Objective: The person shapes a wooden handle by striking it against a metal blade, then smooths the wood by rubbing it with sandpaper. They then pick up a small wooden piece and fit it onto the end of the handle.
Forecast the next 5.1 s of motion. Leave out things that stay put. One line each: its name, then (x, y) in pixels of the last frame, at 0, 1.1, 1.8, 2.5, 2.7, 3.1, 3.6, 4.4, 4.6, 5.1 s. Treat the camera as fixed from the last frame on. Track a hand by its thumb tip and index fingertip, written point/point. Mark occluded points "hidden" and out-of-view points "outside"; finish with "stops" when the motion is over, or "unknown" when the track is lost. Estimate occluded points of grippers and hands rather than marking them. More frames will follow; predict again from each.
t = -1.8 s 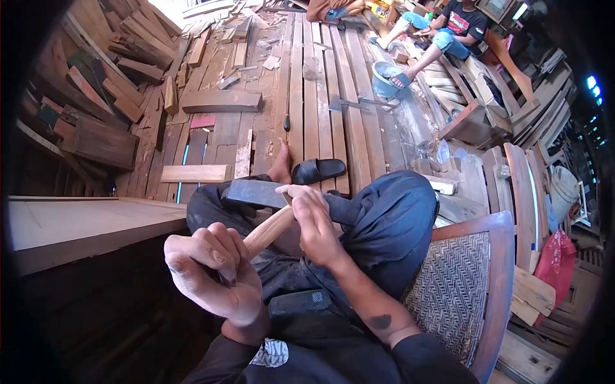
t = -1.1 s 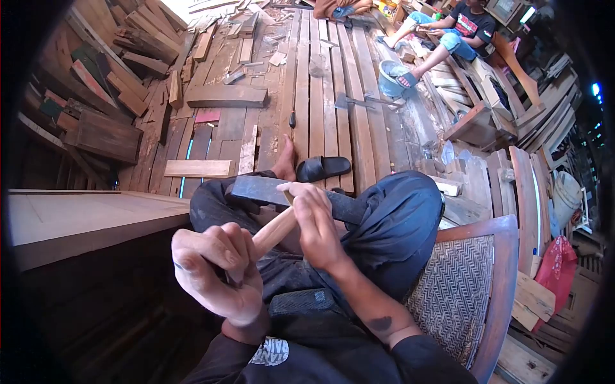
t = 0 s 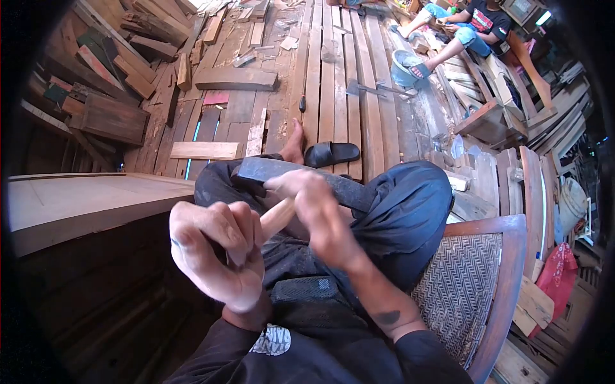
light wooden handle: (275, 219) (289, 231) (289, 230) (293, 222) (291, 232) (290, 231) (297, 220) (297, 229) (300, 219) (298, 230)
piece of sandpaper: (286, 195) (297, 228) (296, 224) (302, 210) (296, 234) (299, 233) (302, 199) (304, 229) (311, 188) (291, 229)
left hand: (161, 235)/(220, 236) (189, 273)/(250, 265) (195, 266)/(251, 258) (213, 263)/(258, 255) (214, 264)/(268, 258) (219, 263)/(271, 260) (190, 271)/(269, 258) (170, 313)/(263, 242) (160, 289)/(228, 214) (166, 304)/(244, 239)
right hand: (296, 208)/(271, 187) (313, 220)/(284, 206) (311, 217)/(285, 201) (321, 203)/(290, 190) (306, 233)/(273, 213) (314, 230)/(279, 214) (318, 194)/(292, 187) (322, 227)/(293, 207) (322, 191)/(302, 182) (310, 230)/(281, 207)

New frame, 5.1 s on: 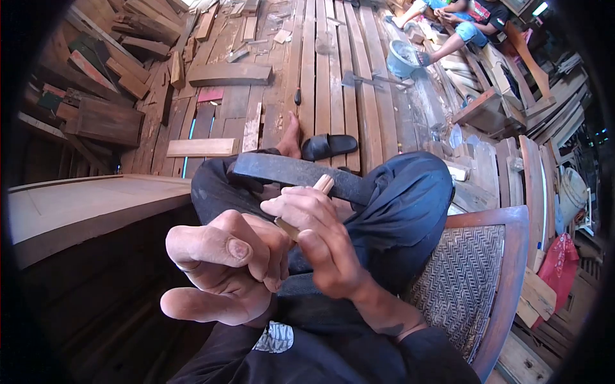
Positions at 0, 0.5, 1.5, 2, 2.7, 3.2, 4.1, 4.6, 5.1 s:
light wooden handle: (293, 230) (300, 220) (308, 228) (311, 238) (312, 236) (306, 223) (317, 242) (317, 225) (320, 230)
piece of sandpaper: (287, 228) (315, 187) (321, 192) (312, 234) (317, 239) (321, 185) (318, 245) (332, 197) (332, 196)
left hand: (159, 314)/(234, 245) (202, 294)/(262, 229) (181, 304)/(258, 253) (181, 316)/(257, 257) (171, 328)/(267, 278) (213, 347)/(238, 268) (284, 298)/(298, 271) (265, 282)/(278, 268) (260, 278)/(279, 265)
right hand: (307, 229)/(277, 205) (326, 190)/(304, 176) (332, 192)/(310, 177) (326, 238)/(293, 218) (335, 227)/(297, 211) (334, 182)/(310, 173) (331, 242)/(290, 221) (345, 210)/(327, 179) (325, 243)/(297, 212)

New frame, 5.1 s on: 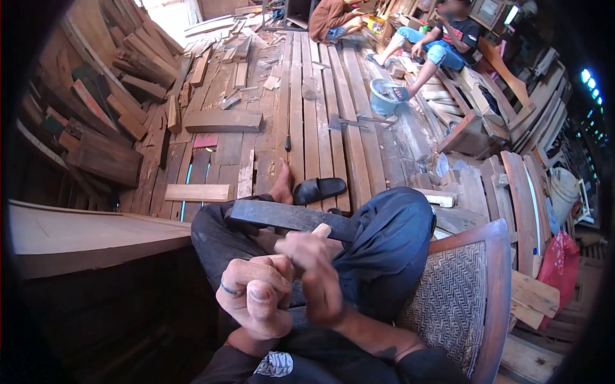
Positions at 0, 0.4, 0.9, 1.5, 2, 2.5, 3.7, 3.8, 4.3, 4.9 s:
light wooden handle: (303, 259) (305, 247) (308, 257) (313, 255) (321, 232) (293, 268) (301, 257) stops
piece of sandpaper: (317, 234) (317, 233) (317, 231) (309, 268) (325, 254) (299, 270) (302, 264) (297, 257) (299, 258) (306, 237)
left hand: (255, 288)/(270, 285) (268, 294)/(273, 278) (292, 294)/(269, 242) (299, 250)/(291, 221) (290, 305)/(314, 281) (204, 334)/(250, 307) (204, 324)/(296, 279) (220, 334)/(302, 285) (217, 330)/(302, 291) (230, 332)/(306, 296)
right hand: (310, 271)/(286, 248) (306, 274)/(283, 248) (327, 232)/(310, 220) (311, 274)/(295, 249) (346, 257)/(308, 246) (303, 286)/(283, 253) (314, 254)/(276, 249) (312, 244)/(281, 242) (313, 253)/(285, 246) (315, 227)/(297, 234)

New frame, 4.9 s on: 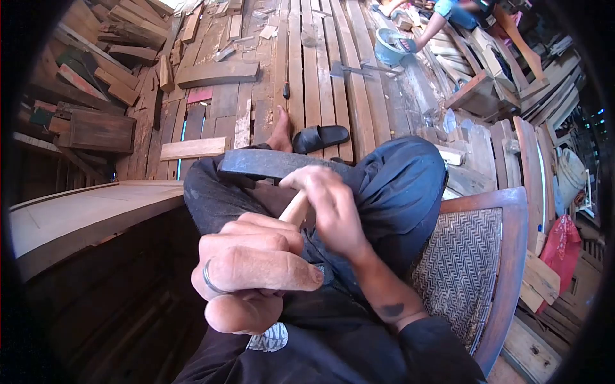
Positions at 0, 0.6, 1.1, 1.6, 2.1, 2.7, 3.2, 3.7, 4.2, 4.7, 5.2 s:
light wooden handle: (293, 212) (293, 219) (293, 226) (314, 171) (306, 185) (296, 203) (334, 180) (309, 210) (328, 176) (313, 199) (329, 174)
piece of sandpaper: (304, 190) (307, 191) (311, 193) (326, 160) (317, 176) (306, 197) (311, 186) (315, 178) (315, 178) (315, 179) hidden
left hand: (190, 340)/(298, 277) (287, 280)/(316, 258) (260, 378)/(310, 339) (271, 206)/(317, 211) (214, 230)/(292, 221) (201, 218)/(271, 206) (272, 268)/(307, 235) (265, 289)/(310, 249) (277, 276)/(327, 243) (269, 260)/(316, 239) (272, 261)/(322, 234)
right hand: (315, 178)/(294, 187) (292, 215)/(279, 227) (327, 172)/(303, 190) (343, 145)/(315, 146) (316, 191)/(295, 162) (324, 184)/(294, 179) (311, 222)/(277, 194) (327, 181)/(301, 170) (321, 211)/(289, 197) (328, 180)/(304, 171) (312, 216)/(284, 205)

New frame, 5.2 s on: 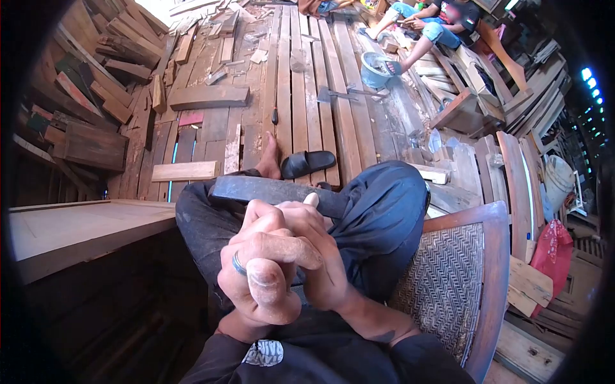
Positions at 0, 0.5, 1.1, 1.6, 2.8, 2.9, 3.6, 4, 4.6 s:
light wooden handle: (310, 202) (304, 212) (296, 223) (287, 231) (278, 234) (283, 238) (273, 229) (296, 205) (275, 227)
piece of sandpaper: hidden hidden (296, 208) (295, 205) (291, 219) (289, 234) (273, 221) (281, 221) (292, 220)
left hand: (261, 273)/(304, 253) (244, 239)/(279, 243) (261, 291)/(305, 258) (230, 277)/(266, 263) (202, 260)/(253, 266) (208, 266)/(260, 268) (228, 280)/(267, 278) (231, 284)/(270, 280) (241, 252)/(280, 261)
right hand: (297, 239)/(272, 229) (294, 238)/(274, 234) (310, 196)/(284, 202) (307, 212)/(289, 189) (293, 230)/(277, 208) (292, 238)/(272, 218) (283, 222)/(261, 216) (291, 243)/(268, 228) (303, 212)/(285, 209)

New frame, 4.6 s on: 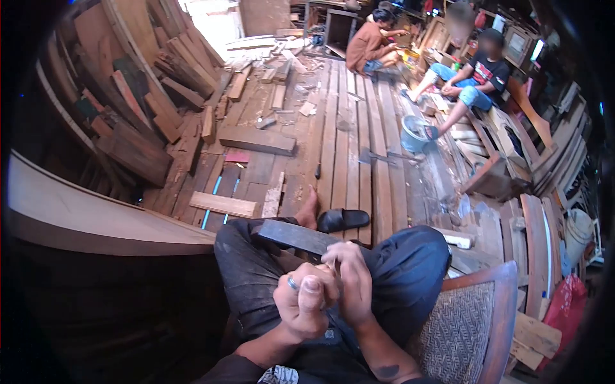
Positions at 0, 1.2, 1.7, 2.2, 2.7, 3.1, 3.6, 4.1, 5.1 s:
light wooden handle: (325, 269) (314, 239) (335, 185) (358, 206) (357, 210) (370, 207) (370, 220) stops
piece of sandpaper: (335, 266) (338, 244) (374, 213) (373, 176) (374, 176) (389, 176) (400, 185) (407, 180) (400, 189)
left hand: (307, 280)/(327, 293) (275, 224)/(309, 215) (335, 202)/(341, 201) (355, 222)/(351, 203) (353, 221)/(352, 200) (364, 227)/(363, 209) (362, 232)/(364, 226) (358, 227)/(362, 228) (358, 230)/(360, 241)
right hand: (346, 261)/(330, 257) (331, 250)/(336, 234) (375, 212)/(370, 199) (365, 186)/(380, 160) (379, 180)/(382, 168) (399, 169)/(391, 158) (385, 176)/(383, 170) (390, 172)/(387, 165) (392, 176)/(372, 184)

